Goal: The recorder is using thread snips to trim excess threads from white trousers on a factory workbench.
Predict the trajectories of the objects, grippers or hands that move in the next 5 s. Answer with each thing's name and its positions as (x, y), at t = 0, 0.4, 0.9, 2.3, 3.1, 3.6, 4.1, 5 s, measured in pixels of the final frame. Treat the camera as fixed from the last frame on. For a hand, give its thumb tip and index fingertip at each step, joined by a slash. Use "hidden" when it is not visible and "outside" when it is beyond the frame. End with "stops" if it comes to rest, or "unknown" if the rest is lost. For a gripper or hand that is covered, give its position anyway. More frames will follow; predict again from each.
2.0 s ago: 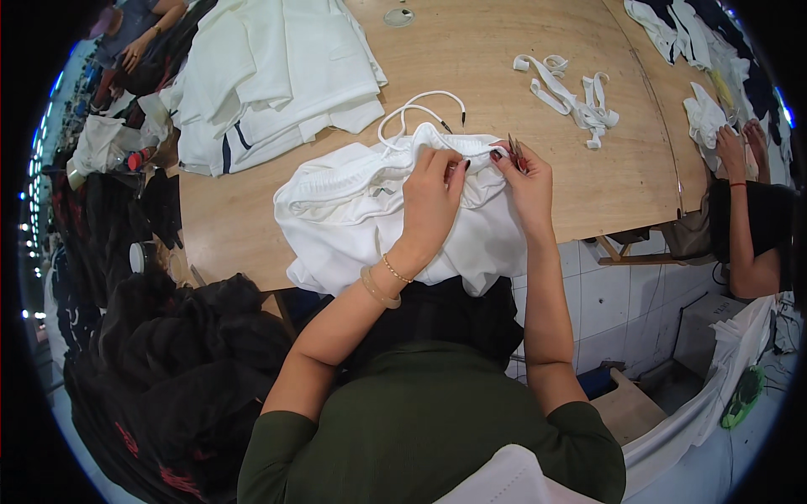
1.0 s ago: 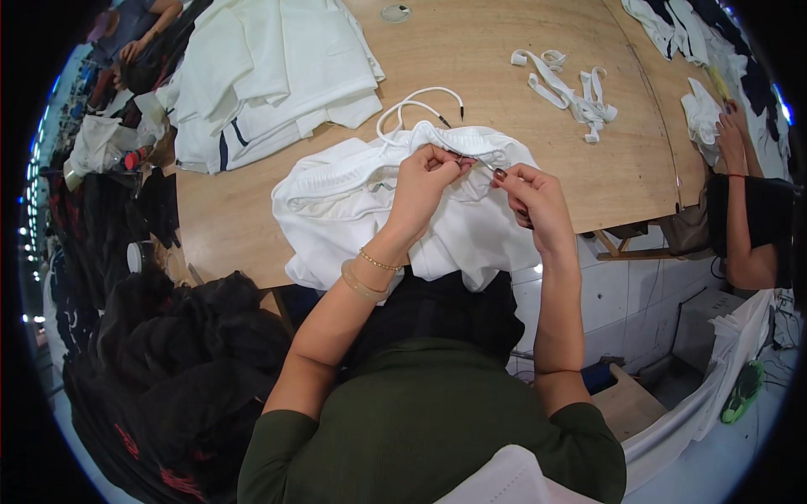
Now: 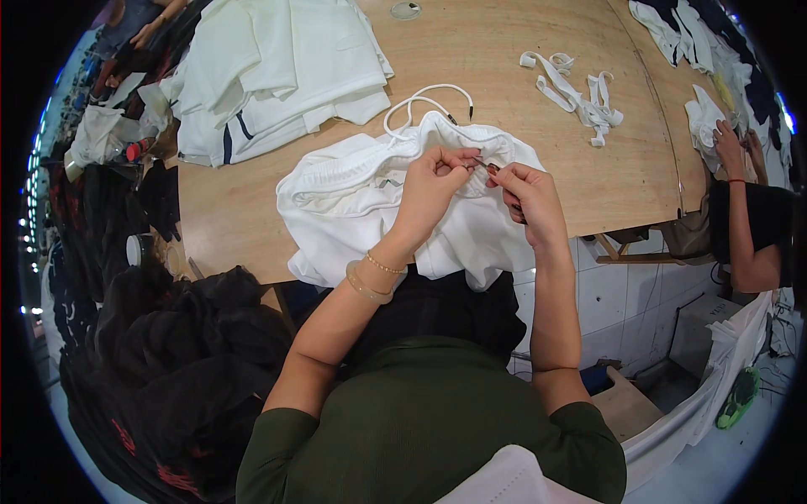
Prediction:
red-handled thread snips: (492, 169) (567, 162) (498, 202) (584, 183) (409, 148) (379, 167) (417, 137) (397, 169)
left hand: (465, 171)/(465, 169) (478, 220)/(471, 206) (456, 159)/(456, 157) (496, 271)/(492, 260) (381, 182)/(381, 168) (368, 175)/(376, 170) (373, 175)/(384, 170) (385, 181)/(393, 181)
right hand: (498, 171)/(494, 186) (569, 163)/(559, 177) (492, 205)/(503, 213) (585, 182)/(581, 185) (408, 155)/(397, 138) (387, 168)/(382, 161) (414, 144)/(416, 141) (403, 172)/(414, 168)

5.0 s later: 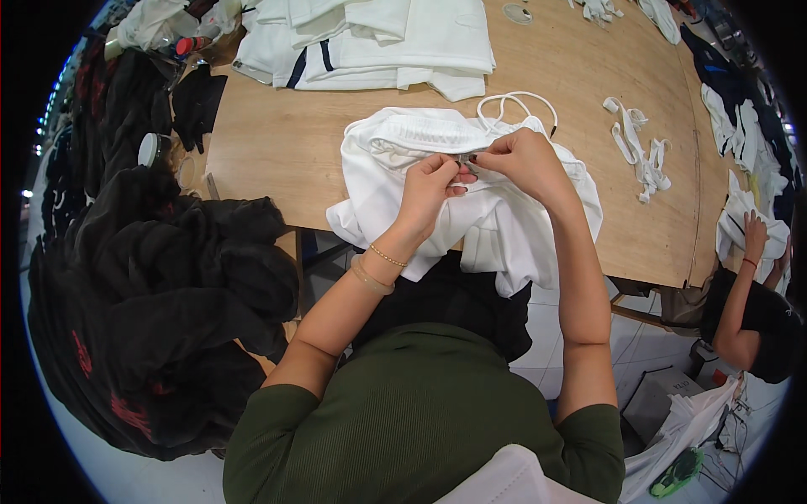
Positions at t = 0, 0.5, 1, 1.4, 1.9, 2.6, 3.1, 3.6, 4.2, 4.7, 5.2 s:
red-handled thread snips: (474, 156) (474, 150) (572, 138) (605, 160) (611, 208) (615, 202) (648, 226) (578, 185) (603, 196) (592, 186) (574, 160)
left hand: (454, 163)/(463, 165) (457, 164)/(462, 170) (531, 301)/(528, 296) (455, 168)/(463, 144) (487, 149)/(477, 133) (431, 162)/(431, 166) (220, 147)/(202, 139) (320, 130)/(312, 111) (347, 136)/(360, 127) (393, 126)/(407, 116) (383, 125)/(412, 114)
right hand: (482, 161)/(488, 161) (482, 156)/(493, 153) (572, 140)/(571, 150) (585, 158)/(586, 153) (596, 196)/(593, 198) (596, 188)/(593, 189) (628, 209)/(623, 205) (569, 184)/(567, 179) (591, 191)/(583, 192) (585, 164)/(575, 175) (566, 151)/(552, 158)

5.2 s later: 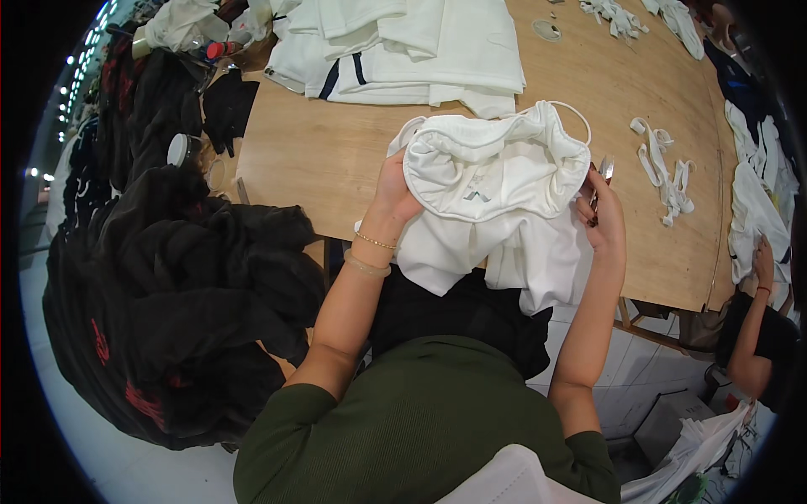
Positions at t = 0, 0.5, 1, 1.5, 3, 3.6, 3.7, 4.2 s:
red-handled thread snips: (601, 181) (630, 185) (599, 174) (626, 200) (601, 290) (591, 274) (594, 276) (580, 225)
left hand: (415, 140)/(444, 130) (390, 148)/(422, 135) (376, 131)/(366, 117) (381, 148)/(369, 139) (496, 271)/(508, 252) (498, 186)/(506, 183) (501, 184)/(509, 182) (500, 169)/(506, 170)
right hand: (593, 171)/(580, 178) (622, 184)/(605, 177) (596, 184)/(603, 177) (616, 203)/(624, 195) (585, 296)/(590, 295) (578, 277)/(574, 274) (578, 273)/(575, 270) (564, 222)/(565, 214)

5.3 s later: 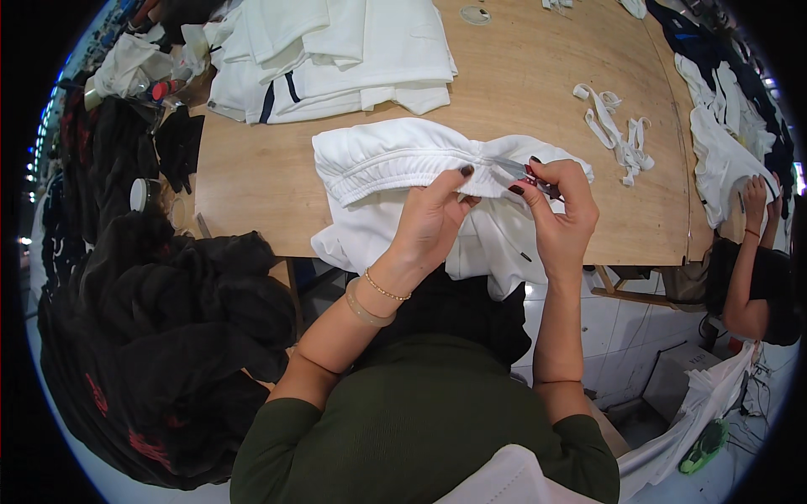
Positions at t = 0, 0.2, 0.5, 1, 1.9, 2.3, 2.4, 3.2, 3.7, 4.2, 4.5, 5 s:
white drawstring trousers with navy stripe: (448, 202) (449, 202) (448, 203) (448, 203) (440, 197) (440, 196) (440, 196) (416, 189) (417, 188) stops
red-handled thread snips: (526, 175) (522, 177) (511, 178) (523, 168) (580, 182) (454, 202) (400, 205) (722, 157) (587, 187) (579, 183) (588, 182) (569, 199)
left hand: (464, 167)/(475, 159) (463, 158)/(476, 153) (453, 157)/(466, 153) (452, 158)/(469, 152) (426, 170)/(440, 158) (311, 198)/(311, 186) (315, 209)/(310, 199) (197, 191)/(199, 176) (501, 194)/(509, 169) (520, 187)/(528, 172) (520, 171)/(524, 164) (519, 168)/(522, 164)
right hand: (517, 185)/(533, 173) (513, 186)/(529, 174) (504, 185)/(518, 174) (510, 176)/(523, 168) (562, 170)/(547, 174) (441, 219)/(419, 212) (391, 212)/(378, 195) (670, 141)/(669, 97) (561, 189)/(563, 153) (555, 182)/(551, 154) (567, 180)/(560, 158) (565, 202)/(580, 208)

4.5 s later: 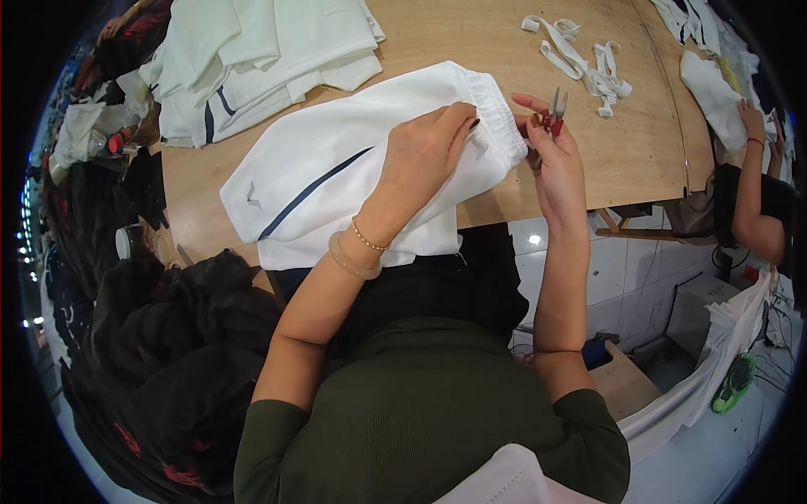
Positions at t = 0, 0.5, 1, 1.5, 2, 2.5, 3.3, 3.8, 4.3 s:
white drawstring trousers with navy stripe: (376, 164) (374, 165) (374, 166) (379, 169) (365, 177) (367, 179) (363, 179) (362, 180) hidden
red-handled thread snips: (554, 120) (533, 144) (505, 141) (607, 131) (563, 119) (444, 156) (408, 169) (399, 176) (398, 177)
left hand: (469, 124)/(472, 115) (467, 120)/(469, 115) (468, 123)/(471, 118) (232, 174)/(204, 152) (377, 205)/(385, 183) (377, 197)/(380, 188) stops
right hand: (528, 122)/(517, 99) (529, 148)/(548, 151) (502, 148)/(523, 148) (584, 126)/(581, 128) (539, 122)/(537, 124) (442, 167)/(438, 148) (415, 171)/(413, 160) (405, 177)/(406, 168) (405, 176)/(405, 168)

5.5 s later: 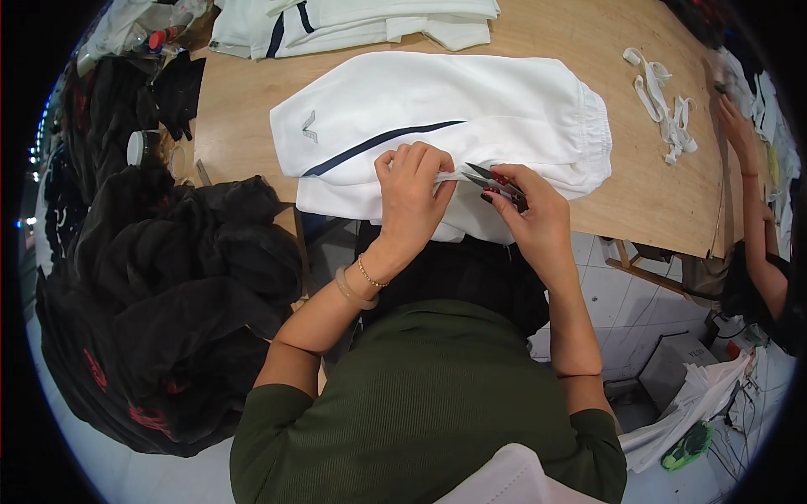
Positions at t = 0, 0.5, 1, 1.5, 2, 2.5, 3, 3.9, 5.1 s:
white drawstring trousers with navy stripe: (441, 144) (443, 141) (445, 137) (447, 134) (452, 133) (446, 140) (446, 140) (447, 141) (521, 136)
red-handled thread snips: (496, 184) (496, 184) (494, 181) (451, 183) (498, 156) (483, 174) (483, 175) (504, 182) (744, 405)
right hand: (491, 194)/(499, 171) (496, 196)/(499, 173) (489, 194)/(495, 170) (463, 190)/(457, 166) (478, 164)/(480, 161) (485, 180)/(486, 167) (482, 184)/(485, 168) (498, 187)/(495, 163) unknown

